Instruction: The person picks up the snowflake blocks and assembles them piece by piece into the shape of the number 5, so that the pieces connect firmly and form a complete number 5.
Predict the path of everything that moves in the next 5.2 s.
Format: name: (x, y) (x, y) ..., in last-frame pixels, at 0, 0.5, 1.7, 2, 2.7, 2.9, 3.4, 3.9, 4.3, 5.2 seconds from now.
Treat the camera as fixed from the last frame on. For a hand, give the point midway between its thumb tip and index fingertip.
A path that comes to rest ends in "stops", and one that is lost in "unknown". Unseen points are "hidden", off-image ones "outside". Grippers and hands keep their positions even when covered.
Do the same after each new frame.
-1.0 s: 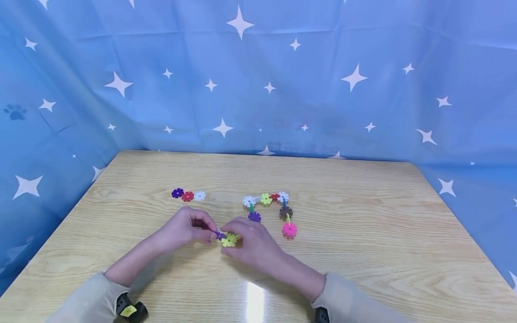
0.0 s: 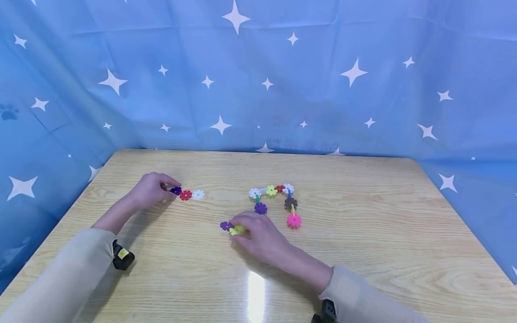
purple snowflake block: (175, 190) (172, 202) (215, 227) (215, 228) (217, 229) (219, 231) (220, 234) (217, 233) (219, 232) (226, 236)
purple snowflake block: (226, 225) (227, 225) (229, 227) (229, 229) (229, 231) (229, 233) (230, 236) (226, 234) (229, 233) (236, 236)
left hand: (183, 192) (182, 206) (222, 223) (222, 223) (223, 226) (224, 228) (226, 232) (222, 231) (221, 229) (209, 211)
right hand: (235, 232) (237, 232) (238, 234) (238, 235) (236, 238) (237, 238) (239, 239) (234, 238) (228, 240) (230, 240)

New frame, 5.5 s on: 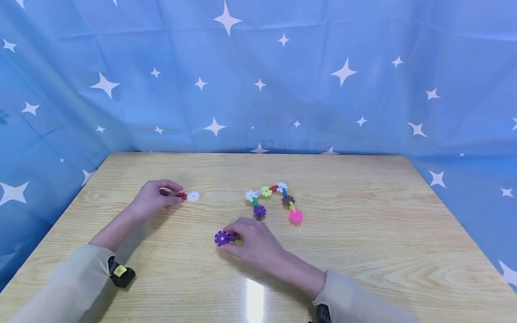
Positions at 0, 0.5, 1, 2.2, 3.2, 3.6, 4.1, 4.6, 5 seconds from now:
purple snowflake block: (221, 238) (226, 241) (224, 240) (226, 238) (226, 248) (227, 252) (230, 251) stops
red snowflake block: (182, 196) (181, 196) (177, 200) (208, 232) (217, 241) (219, 246) (223, 245) (223, 239) (223, 238)
purple snowflake block: (232, 238) (236, 239) (235, 238) (236, 237) (237, 244) (236, 248) (240, 246) (241, 241) hidden
left hand: (189, 197) (188, 199) (185, 203) (214, 232) (221, 242) (223, 249) (227, 247) (224, 241) (222, 236)
right hand: (227, 242) (232, 245) (230, 243) (232, 241) (231, 251) (231, 257) (235, 254) (234, 248) (232, 243)

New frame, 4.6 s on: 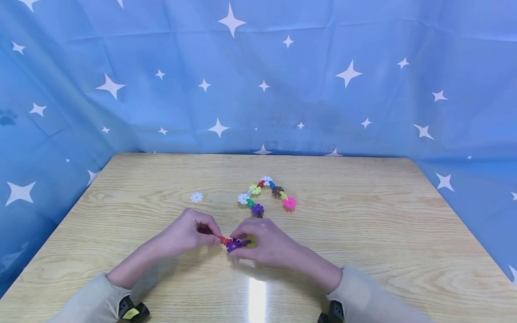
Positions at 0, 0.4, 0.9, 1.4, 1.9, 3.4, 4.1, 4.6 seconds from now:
multicolored snowflake block assembly: (258, 210) (259, 208) (262, 206) (264, 205) (265, 204) stops
purple snowflake block: (233, 246) (234, 249) (244, 249) (247, 246) (247, 244) (247, 246) (249, 244) (256, 248)
red snowflake block: (225, 240) (226, 240) (235, 241) (237, 238) (238, 237) (238, 238) (240, 239) (246, 243)
white snowflake block: (196, 197) (196, 197) (196, 197) (198, 203) (212, 224) (228, 239) (230, 240) (237, 244)
left hand: (226, 242) (225, 237) (201, 197) (207, 203) (218, 224) (235, 235) (238, 236) (235, 230)
right hand: (237, 249) (234, 245) (245, 245) (248, 241) (249, 240) (250, 241) (250, 241) (256, 243)

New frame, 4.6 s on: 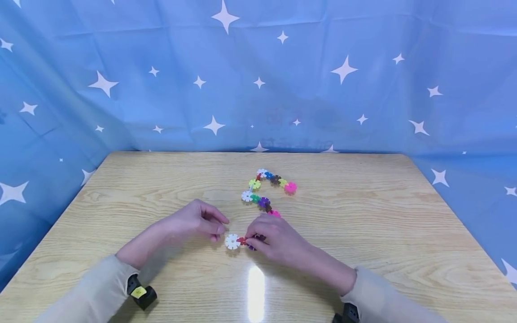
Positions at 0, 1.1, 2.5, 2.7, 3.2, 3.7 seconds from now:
red snowflake block: (242, 240) (243, 245) (246, 250) (247, 251) (247, 244) (241, 245)
white snowflake block: (232, 241) (233, 247) (235, 254) (236, 255) (236, 245) (230, 245)
left hand: (231, 228) (261, 177) (246, 175) stops
right hand: (252, 241) (271, 246) (263, 255) (264, 255) (263, 251) (259, 253)

